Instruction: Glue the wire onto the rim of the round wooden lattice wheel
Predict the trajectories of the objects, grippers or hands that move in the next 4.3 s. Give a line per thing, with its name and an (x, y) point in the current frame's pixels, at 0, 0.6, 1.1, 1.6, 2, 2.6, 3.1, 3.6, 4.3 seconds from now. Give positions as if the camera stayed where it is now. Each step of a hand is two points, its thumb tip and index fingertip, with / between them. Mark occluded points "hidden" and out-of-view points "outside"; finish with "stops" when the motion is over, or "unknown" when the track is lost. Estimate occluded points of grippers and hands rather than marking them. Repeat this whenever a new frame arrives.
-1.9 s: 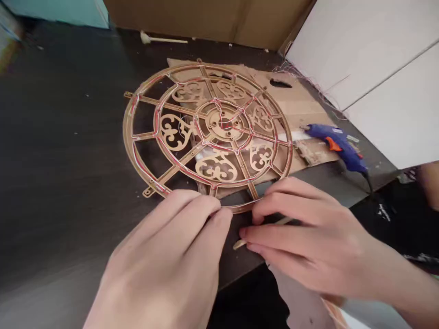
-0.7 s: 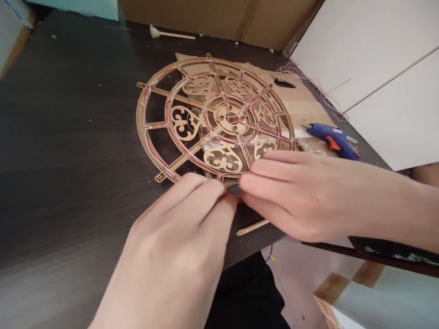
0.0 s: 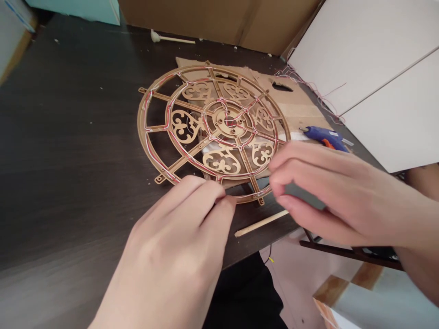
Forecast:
round wooden lattice wheel with wires: (219, 126) (225, 128) (229, 123) stops
blue hot glue gun: (328, 137) (328, 137) (327, 138) (339, 133) (320, 165) (321, 170) (323, 170) stops
left hand: (226, 216)/(236, 220) (227, 227)/(241, 231) (245, 218)/(263, 206) (238, 213)/(261, 204) (244, 212)/(259, 212) stops
right hand: (280, 191)/(283, 207) (309, 184)/(307, 191) (319, 148)/(333, 151) (327, 147)/(342, 143) (314, 178)/(324, 170) (317, 177)/(334, 173) (319, 177)/(334, 177) (319, 177)/(336, 180) (321, 178)/(336, 182)

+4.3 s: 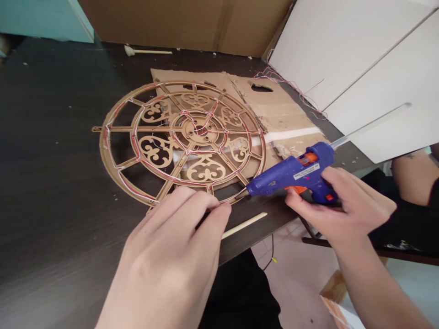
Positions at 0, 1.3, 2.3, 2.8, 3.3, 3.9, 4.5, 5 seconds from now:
round wooden lattice wheel with wires: (191, 136) (191, 136) (190, 134) (190, 135) (198, 136) (198, 136) (200, 134) (200, 133)
blue hot glue gun: (299, 172) (309, 169) (303, 144) stops
left hand: (212, 222)/(228, 220) (210, 218)/(227, 218) (212, 217)/(220, 217) (215, 216)/(220, 223) (211, 219)/(221, 223) (210, 216)/(226, 218) (220, 212)/(227, 216) (217, 218)/(225, 225)
right hand: (296, 179)/(308, 183) (296, 176)/(319, 183) (265, 202)/(254, 200) (242, 192)/(254, 204) (250, 196)/(254, 204) (250, 205)/(248, 211) (249, 215)/(242, 212) (241, 220)/(241, 215)

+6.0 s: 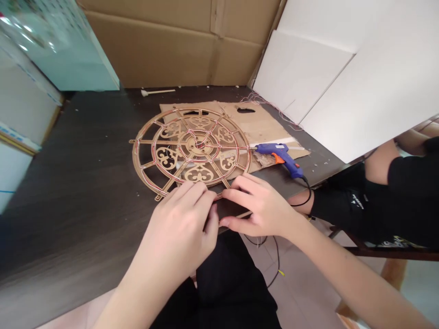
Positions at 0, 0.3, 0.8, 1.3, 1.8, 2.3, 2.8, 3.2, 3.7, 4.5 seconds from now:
left hand: (210, 203)/(216, 205) (207, 205)/(216, 206) (204, 206)/(216, 203) (204, 207)/(217, 205) (202, 207)/(215, 205) (204, 207)/(216, 204) (204, 205)/(216, 205) (206, 204)/(216, 203) (205, 206)/(217, 202) (206, 209)/(218, 206)
right hand: (219, 223)/(223, 202) (218, 222)/(221, 202) (220, 224)/(220, 203) (220, 228)/(219, 204) (222, 230)/(220, 205) (223, 226)/(220, 206) (227, 216)/(223, 203) (229, 208)/(225, 203) (223, 214)/(223, 203) (224, 212)/(224, 202)

